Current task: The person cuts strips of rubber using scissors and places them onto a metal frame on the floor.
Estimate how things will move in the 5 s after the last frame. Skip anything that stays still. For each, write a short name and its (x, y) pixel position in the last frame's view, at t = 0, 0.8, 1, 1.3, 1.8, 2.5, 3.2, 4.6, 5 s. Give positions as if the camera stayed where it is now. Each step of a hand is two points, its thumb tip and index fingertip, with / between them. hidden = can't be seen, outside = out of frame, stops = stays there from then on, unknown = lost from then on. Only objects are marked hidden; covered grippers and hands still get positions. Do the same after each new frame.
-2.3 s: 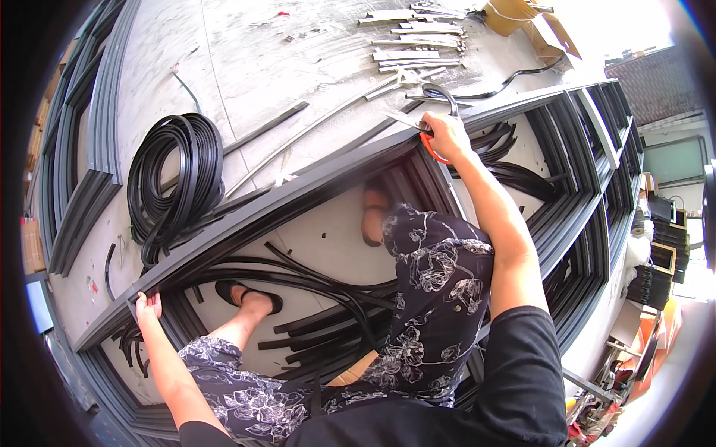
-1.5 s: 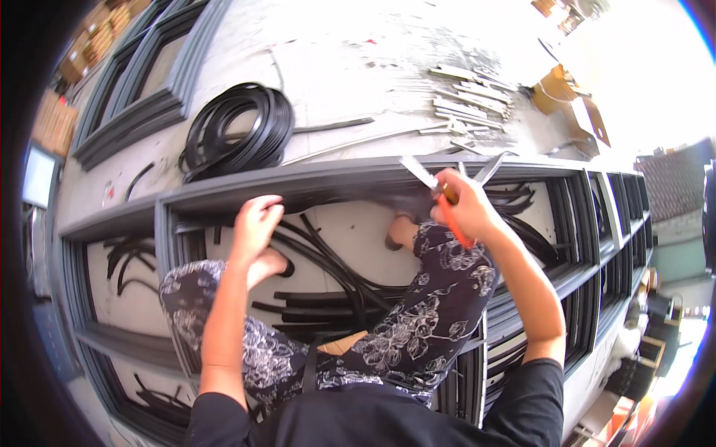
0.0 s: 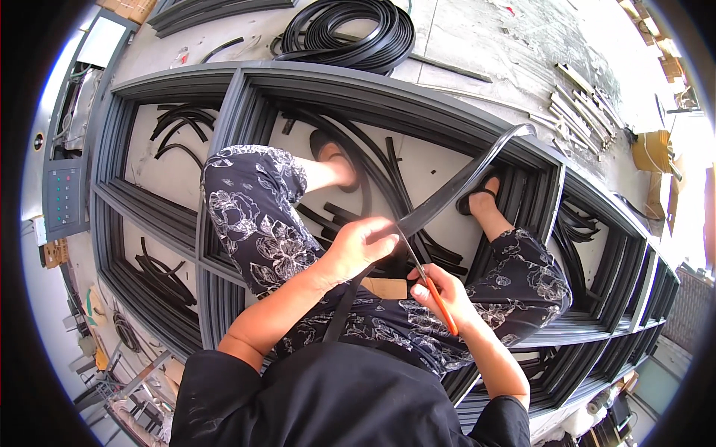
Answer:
orange-handled scissors: (425, 278) (423, 277) (426, 278) (440, 284) (454, 283) (492, 190) (519, 236) (567, 181) (564, 164)
long black rubber strip: (461, 182) (466, 180) (470, 179) (479, 180) (484, 157) (424, 203) (405, 197) (422, 119) (437, 125)
cut black rubber piece: (360, 184) (366, 179) (369, 169) (373, 165) (373, 165) hidden hidden hidden hidden
left hand: (394, 242)/(398, 238) (388, 235)/(392, 237) (418, 210)/(421, 217) (450, 222)/(448, 221) (439, 200)/(438, 202) (124, 343)/(138, 342) (245, 75)/(280, 69) (289, 81)/(292, 85) (258, 86)/(266, 87)
right hand: (409, 292)/(415, 280) (407, 283)/(422, 281) (410, 287)/(427, 281) (424, 294)/(443, 286) (441, 292)/(458, 284) (484, 196)/(495, 180) (512, 247)/(519, 225) (561, 188)/(568, 173) (559, 172)/(567, 165)

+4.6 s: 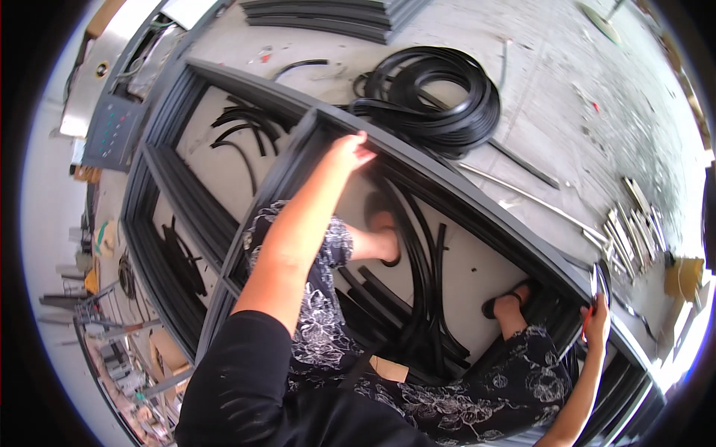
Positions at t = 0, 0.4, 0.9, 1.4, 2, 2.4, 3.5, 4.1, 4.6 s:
orange-handled scissors: (592, 307) (595, 292) (593, 297) (591, 291) (569, 312) (412, 356) (480, 342) (421, 373) (418, 372)
long black rubber strip: (481, 218) (493, 226) (497, 228) (497, 226) (497, 230) (549, 368) (523, 367) (515, 346) (513, 344)
left hand: (364, 131)/(366, 135) (332, 123)/(339, 126) (327, 116)/(332, 125) (328, 115)/(332, 124) (361, 145)/(353, 144) (410, 319)/(413, 325) (415, 356)/(410, 361) (419, 339)/(415, 344) (419, 341)/(414, 346)
right hand: (584, 312)/(596, 300) (588, 298)/(598, 293) (589, 298)/(596, 292) (589, 295)/(594, 289) (564, 312)/(570, 308) (401, 366)/(402, 345) (456, 351)/(474, 330) (408, 376)/(408, 364) (402, 369)/(407, 364)

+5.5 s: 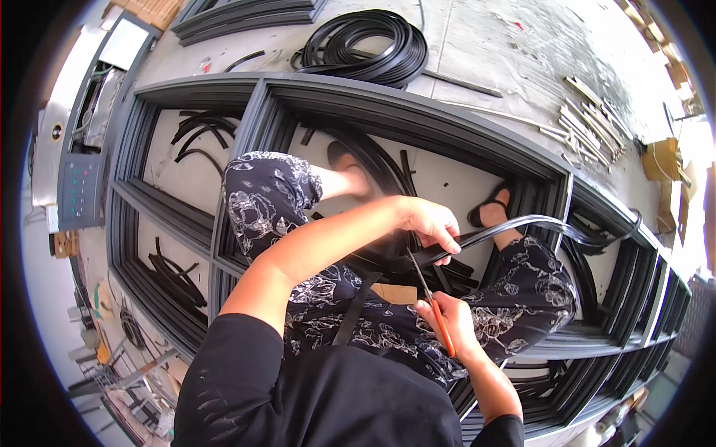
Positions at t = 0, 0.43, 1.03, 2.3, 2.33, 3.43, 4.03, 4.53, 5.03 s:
orange-handled scissors: (431, 301) (529, 255) (535, 205) (531, 176) (531, 176) (525, 181) (521, 176) (492, 167) (535, 159)
long black rubber strip: (515, 222) (493, 249) (492, 165) (470, 135) (470, 135) (469, 144) (468, 139) (448, 137) (384, 81)
cut black rubber piece: (375, 173) (375, 173) (375, 173) (377, 205) (378, 206) (375, 205) (378, 201) (390, 190) (390, 190)
left hand: (457, 253)/(451, 255) (431, 263)/(429, 264) (370, 118)/(385, 138) (374, 207)/(377, 201) (373, 207)/(375, 202) (369, 192)/(380, 183) (371, 196)/(374, 179) (436, 134)/(453, 138) (166, 59)/(200, 42)
right hand: (414, 306)/(432, 313) (502, 260)/(523, 245) (515, 207)/(528, 195) (508, 182)/(520, 170) (509, 182)/(521, 170) (506, 187)/(517, 173) (502, 179)/(514, 165) (477, 173)/(490, 156) (516, 158)/(533, 140)

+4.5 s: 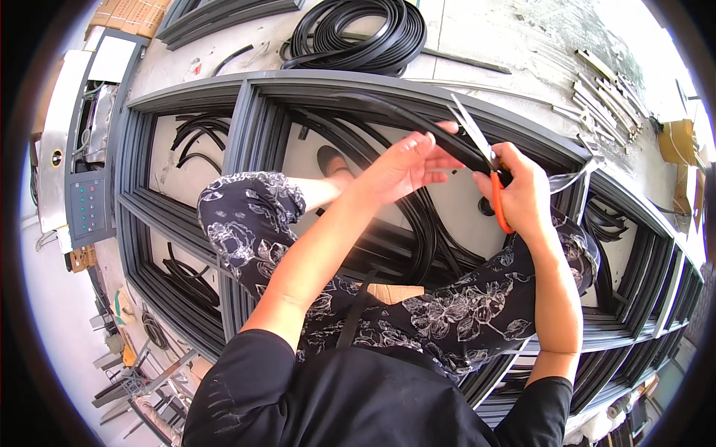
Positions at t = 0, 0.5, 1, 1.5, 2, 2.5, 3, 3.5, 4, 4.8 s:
orange-handled scissors: (493, 170) (543, 158) (584, 204) (587, 193) (593, 195) (591, 197) (593, 182) (586, 168) (586, 168) (445, 251)
long black rubber strip: (442, 136) (346, 96) (414, 146) (422, 126) (433, 124) (447, 122) (462, 126) (465, 125) (464, 122) (563, 240)
left hand: (427, 135)/(449, 135) (111, 129)/(139, 98) (269, 108)/(265, 112) (299, 91)/(305, 99) (300, 76)/(307, 85) (297, 81)/(298, 84) (273, 81)/(278, 94) (269, 79)/(275, 92) (270, 80)/(276, 94) (426, 265)/(431, 255)
right hand: (476, 177)/(491, 156) (522, 157)/(542, 136) (575, 221)/(586, 198) (579, 210)/(592, 193) (584, 205)/(596, 186) (578, 204)/(591, 182) (585, 190)/(594, 180) (586, 173)/(589, 166) (584, 171)/(587, 164) (437, 273)/(442, 246)

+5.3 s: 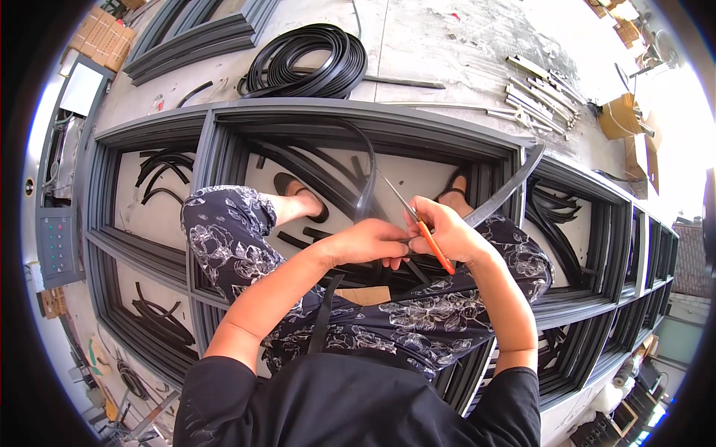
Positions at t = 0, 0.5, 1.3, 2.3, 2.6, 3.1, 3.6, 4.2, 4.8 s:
orange-handled scissors: (421, 226) (419, 276) (407, 249) (415, 269) (455, 260) (492, 201) (515, 217) (537, 179) (535, 165)
long black rubber strip: (498, 198) (437, 174) (445, 178) (454, 181) (454, 153) (370, 223) (334, 158) (368, 128) (364, 130)
cut black rubber piece: (370, 168) (366, 164) (365, 168) (324, 165) stops
left hand: (405, 252)/(406, 257) (376, 211)/(378, 223) (384, 221)/(386, 233) (434, 207)/(427, 213) (423, 180)/(425, 181) (106, 280)/(116, 249) (140, 142)/(146, 119) (234, 123)/(235, 126) (237, 128)/(237, 128)
right hand: (413, 245)/(413, 224) (407, 276)/(405, 276) (395, 259)/(394, 254) (402, 277)/(418, 277) (441, 269)/(456, 265) (468, 214)/(479, 197) (494, 222)/(506, 203) (525, 191)/(531, 180) (523, 177)/(528, 165)

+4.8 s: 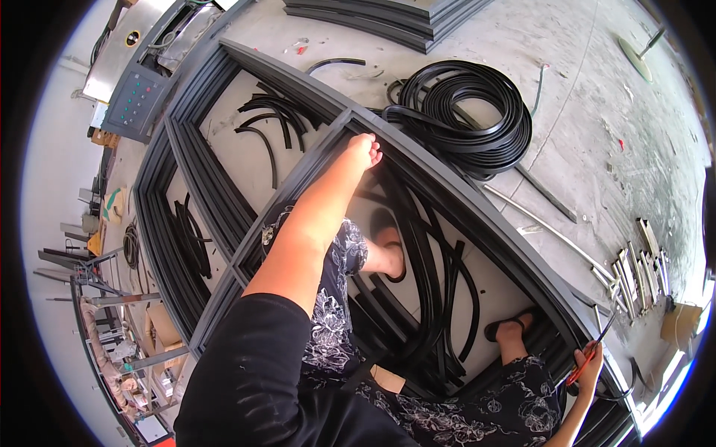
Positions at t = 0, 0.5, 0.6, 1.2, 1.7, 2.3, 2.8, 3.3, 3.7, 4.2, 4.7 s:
orange-handled scissors: (592, 350) (589, 352) (576, 369) (590, 342) (588, 339) (581, 346) (449, 385) (460, 374) (463, 414) (431, 384) (431, 386)
long black rubber strip: (492, 235) (492, 238) (493, 236) (515, 260) (511, 257) (506, 257) (545, 413) (538, 391) (504, 352) (505, 348) (510, 349)
left hand: (373, 137)/(373, 138) (374, 136)/(374, 138) (376, 135)/(376, 140) (347, 122)/(344, 127) (346, 121)/(344, 128) (389, 131)/(390, 138) (431, 369)/(434, 364) (433, 377)/(434, 371) (429, 349)/(428, 349) stops
right hand: (577, 353)/(588, 346) (575, 360)/(586, 349) (572, 368)/(583, 356) (583, 345)/(593, 341) (579, 343)/(591, 340) (574, 350)/(583, 345) (432, 389)/(445, 381) (442, 382)/(457, 368) (442, 405)/(461, 395) (415, 385)/(423, 371) (415, 385)/(425, 385)

